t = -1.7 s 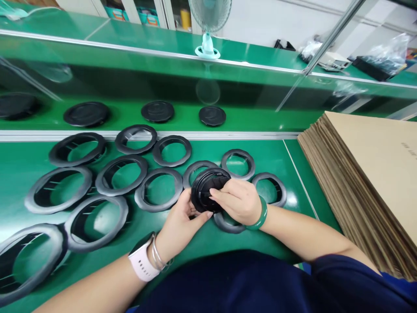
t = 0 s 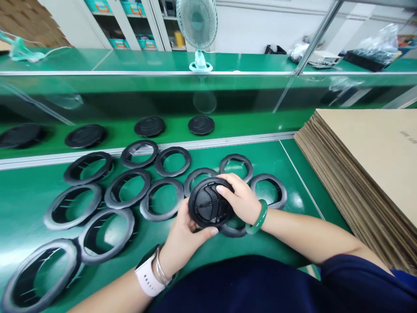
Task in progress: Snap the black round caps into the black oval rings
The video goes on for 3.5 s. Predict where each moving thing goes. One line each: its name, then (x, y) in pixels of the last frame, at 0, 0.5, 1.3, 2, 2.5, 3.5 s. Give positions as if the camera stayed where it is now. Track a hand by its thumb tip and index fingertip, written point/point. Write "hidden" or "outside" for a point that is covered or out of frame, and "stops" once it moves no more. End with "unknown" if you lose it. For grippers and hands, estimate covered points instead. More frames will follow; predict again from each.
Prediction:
black oval ring: (211, 203) (209, 209) (208, 208) (209, 209) (208, 209) (231, 168)
black round cap: (211, 204) (209, 211) (208, 210) (210, 213) (209, 212) (233, 170)
left hand: (217, 227)/(201, 199) (208, 214)/(202, 199) (205, 211)/(200, 202) (206, 215)/(199, 206) (206, 214)/(198, 204) (198, 212)/(199, 191)
right hand: (219, 187)/(215, 179) (214, 196)/(217, 193) (211, 199)/(217, 190) (211, 200)/(220, 192) (210, 197)/(219, 190) (233, 169)/(239, 159)

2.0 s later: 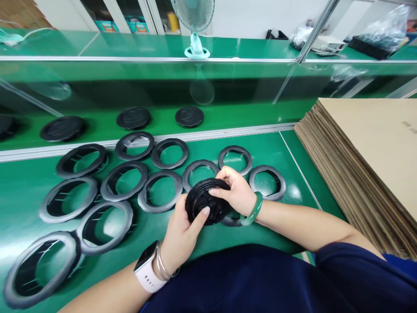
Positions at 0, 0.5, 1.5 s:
black oval ring: (208, 201) (207, 200) (230, 159)
black round cap: (208, 204) (208, 203) (232, 161)
left hand: (205, 206)/(198, 197) (204, 205)/(197, 196) (197, 204)/(198, 183)
right hand: (209, 191)/(219, 184) (208, 188)/(217, 182) (232, 160)/(238, 150)

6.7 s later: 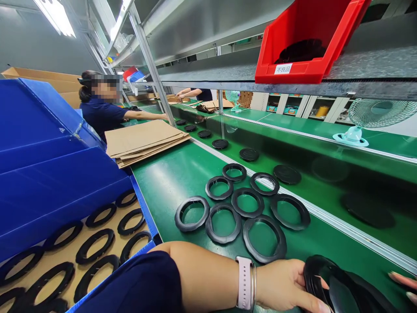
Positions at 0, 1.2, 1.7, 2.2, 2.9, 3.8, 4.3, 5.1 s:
black oval ring: (329, 285) (332, 289) (333, 285) (339, 292) (337, 281) (340, 289) (337, 281) (329, 271)
black round cap: hidden hidden hidden hidden outside outside outside (400, 299)
left hand: outside/(333, 300) outside/(335, 301) outside/(332, 297) outside/(332, 286) (344, 308)/(318, 273) outside/(321, 286) outside/(319, 281) (337, 308)/(318, 262)

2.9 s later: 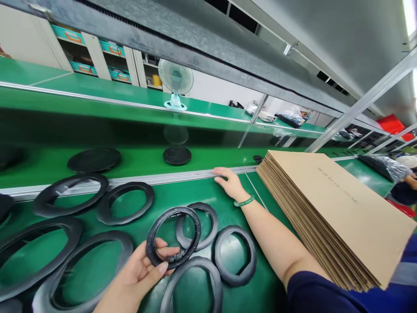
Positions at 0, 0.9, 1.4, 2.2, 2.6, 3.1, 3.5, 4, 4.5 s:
black round cap: (258, 159) (237, 162) (215, 165) (176, 231) (175, 233) (174, 234) (173, 233) (173, 235) (172, 237)
left hand: (174, 258)/(165, 244) (175, 269)/(168, 252) (175, 271)/(164, 252) (177, 258)/(163, 234) (175, 259)/(161, 235) (176, 259)/(164, 238) (176, 260)/(161, 236) (175, 263)/(162, 239) (176, 264)/(162, 241)

